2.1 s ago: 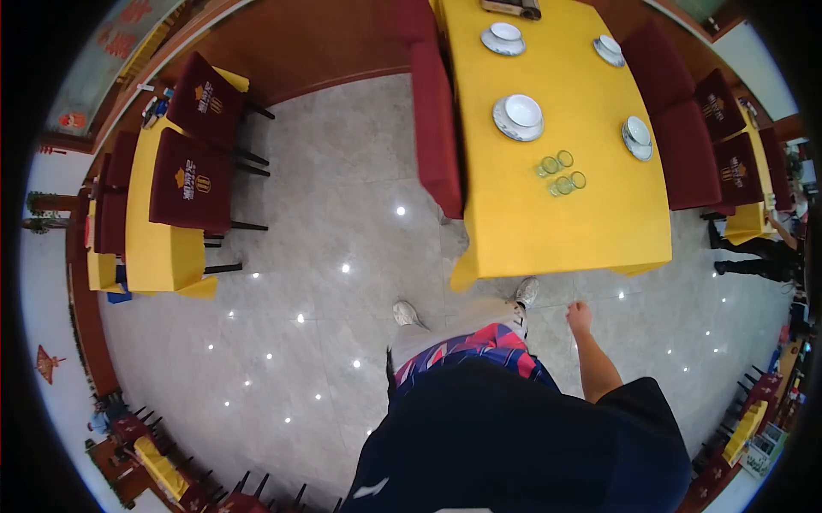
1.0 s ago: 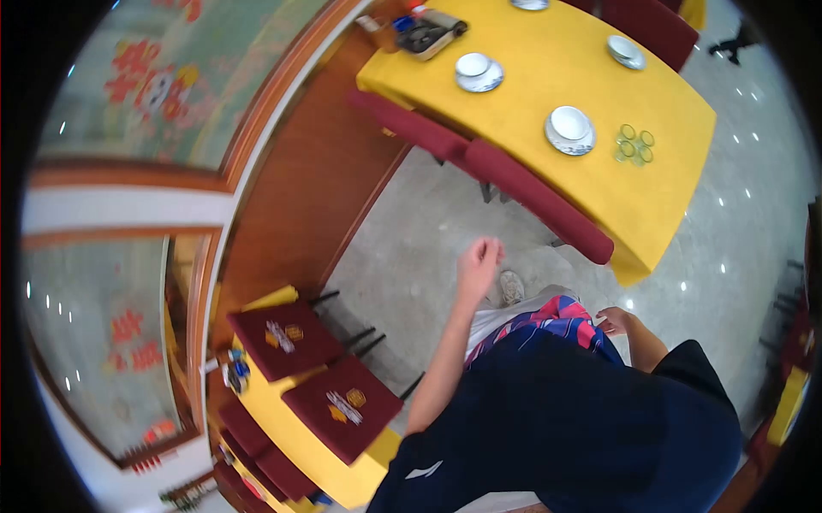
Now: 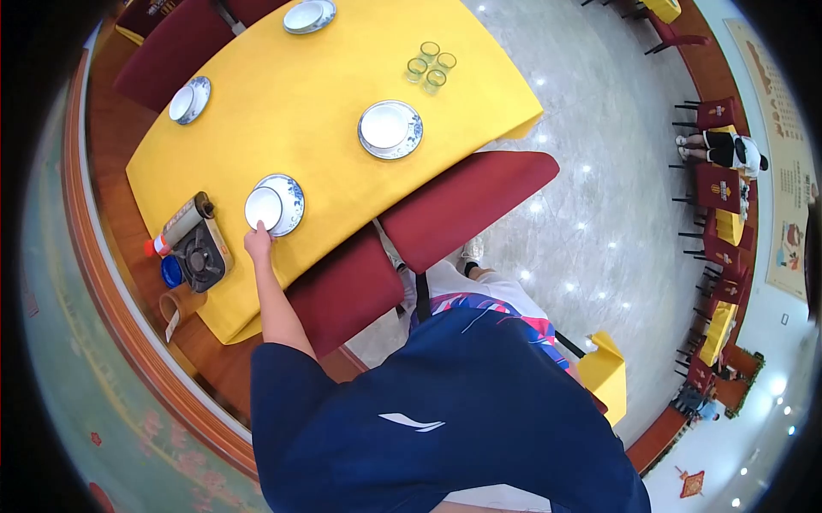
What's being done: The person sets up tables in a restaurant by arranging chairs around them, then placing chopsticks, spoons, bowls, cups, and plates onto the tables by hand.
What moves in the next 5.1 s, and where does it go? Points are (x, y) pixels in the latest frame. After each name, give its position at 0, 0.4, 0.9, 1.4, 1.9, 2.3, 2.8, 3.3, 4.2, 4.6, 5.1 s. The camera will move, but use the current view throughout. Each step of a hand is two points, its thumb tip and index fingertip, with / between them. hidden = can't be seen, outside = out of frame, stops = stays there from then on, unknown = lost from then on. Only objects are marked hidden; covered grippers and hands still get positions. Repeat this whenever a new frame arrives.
white bowl with blue pattern: (263, 208) (250, 198) (389, 132) (429, 19) (411, 47) (400, 52) (400, 52) (400, 52) (400, 52) hidden hidden
white bowl with blue pattern: (384, 126) (384, 126) (384, 126) (384, 126) (384, 126) (384, 126) (384, 126) (383, 132) (401, 11) (402, 23) (402, 31)
white bowl with blue pattern: (304, 15) (304, 15) (304, 15) (304, 15) (304, 15) (304, 15) (304, 15) (304, 15) (304, 15) (305, 19) outside
left hand: (259, 219)/(266, 236) (261, 210)/(274, 220) (419, 142)/(431, 151) (448, 21)/(458, 33) (431, 41)/(441, 47) (447, 25)/(447, 25) (418, 10)/(423, 7) (399, 135)/(411, 147) (417, 17)/(420, 12) (416, 27)/(420, 21) (413, 34)/(423, 30)
right hand: (557, 357)/(554, 357) (571, 314)/(567, 311) (624, 182)/(618, 182) (622, 163)/(618, 168) (614, 64)/(610, 66) (576, 3)/(574, 6) outside outside outside (301, 6)/(298, 7) outside

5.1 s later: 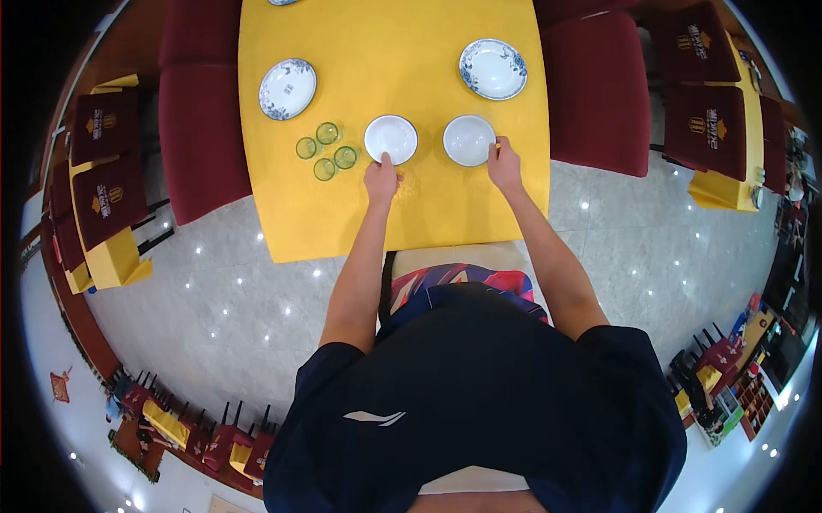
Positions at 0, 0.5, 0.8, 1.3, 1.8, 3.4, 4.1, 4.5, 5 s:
white bowl with blue pattern: (469, 140) (436, 135) (406, 124) hidden hidden hidden hidden hidden hidden
white bowl with blue pattern: hidden hidden hidden hidden outside outside outside (393, 142) (389, 144)
left hand: (385, 153)/(394, 172) (374, 152)/(388, 172) (380, 150)/(390, 170) (386, 137)/(392, 158) (517, 155)/(505, 167) (645, 98)/(619, 84) (654, 125)/(635, 122) (651, 128)/(624, 129) (562, 126)/(562, 129)
right hand: (491, 143)/(495, 140) (453, 139)/(458, 136) (428, 137)/(425, 139) (557, 249)/(543, 248) (668, 320)/(662, 312) outside outside/(498, 2) (411, 125)/(422, 121) (414, 125)/(437, 120)

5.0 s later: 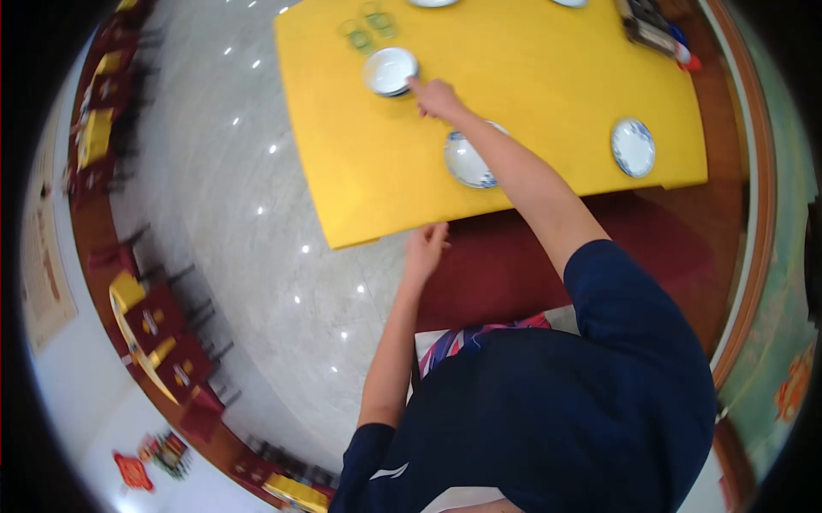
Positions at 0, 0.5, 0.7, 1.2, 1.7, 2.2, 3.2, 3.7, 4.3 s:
blue floral plate: (474, 156) (481, 155) (470, 153) (443, 143) (443, 143) hidden hidden hidden hidden
blue floral plate: (633, 147) (632, 147) (631, 148) (502, 147) (460, 144) (456, 140) stops
left hand: (447, 227)/(446, 231) (458, 174)/(454, 179) (442, 164)/(438, 166) (419, 169)/(418, 171) (283, 331)/(286, 327) (251, 271)/(256, 270) (216, 38)/(219, 40) outside unknown
right hand: (411, 84)/(424, 108) (630, 166)/(620, 173) (627, 167)/(619, 170) (533, 165)/(527, 173) (472, 167)/(468, 174) (461, 165)/(461, 181) (271, 140)/(272, 144) (274, 68)/(276, 70) outside

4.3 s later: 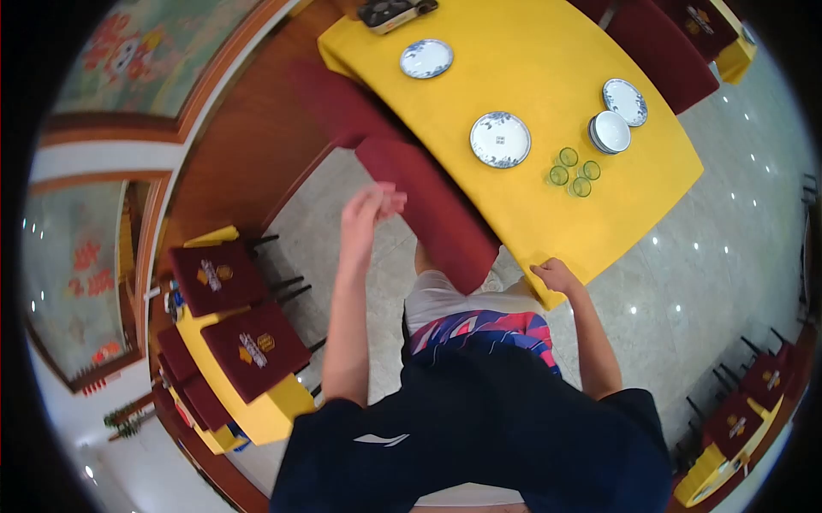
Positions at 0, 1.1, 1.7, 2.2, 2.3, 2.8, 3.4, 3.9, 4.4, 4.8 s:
blue floral plate: (426, 59) (488, 107) (499, 138) (501, 139) (499, 140) (508, 186) (601, 379) (674, 319) (685, 226) (664, 150)
left hand: (378, 192)/(393, 190) (464, 93)/(462, 99) (480, 123)/(472, 128) (485, 123)/(477, 127) (484, 122)/(477, 129) (489, 181)/(481, 188) (583, 370)/(576, 368) (659, 318)/(649, 319) (679, 232)/(673, 240) (658, 157)/(654, 166)
right hand: (532, 268)/(547, 284) (510, 149)/(499, 164) (509, 157)/(505, 176) (522, 149)/(527, 162) (521, 151)/(524, 162) (543, 199)/(541, 204) (621, 381)/(621, 380) (692, 320)/(690, 320) (699, 217)/(699, 217) (675, 139)/(678, 138)

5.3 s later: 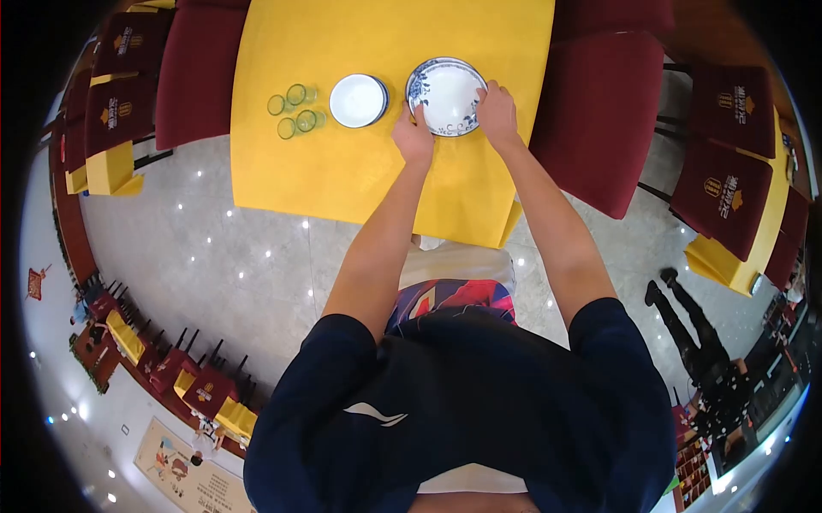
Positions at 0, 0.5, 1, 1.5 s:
blue floral plate: (447, 99) (449, 101) (450, 119) (369, 324)
left hand: (418, 104)/(412, 102) (421, 109)/(414, 119) (420, 130)/(418, 136) (353, 333)/(353, 318)
right hand: (480, 89)/(489, 90) (475, 84)/(489, 75) (448, 87)/(461, 85) (358, 309)/(362, 291)

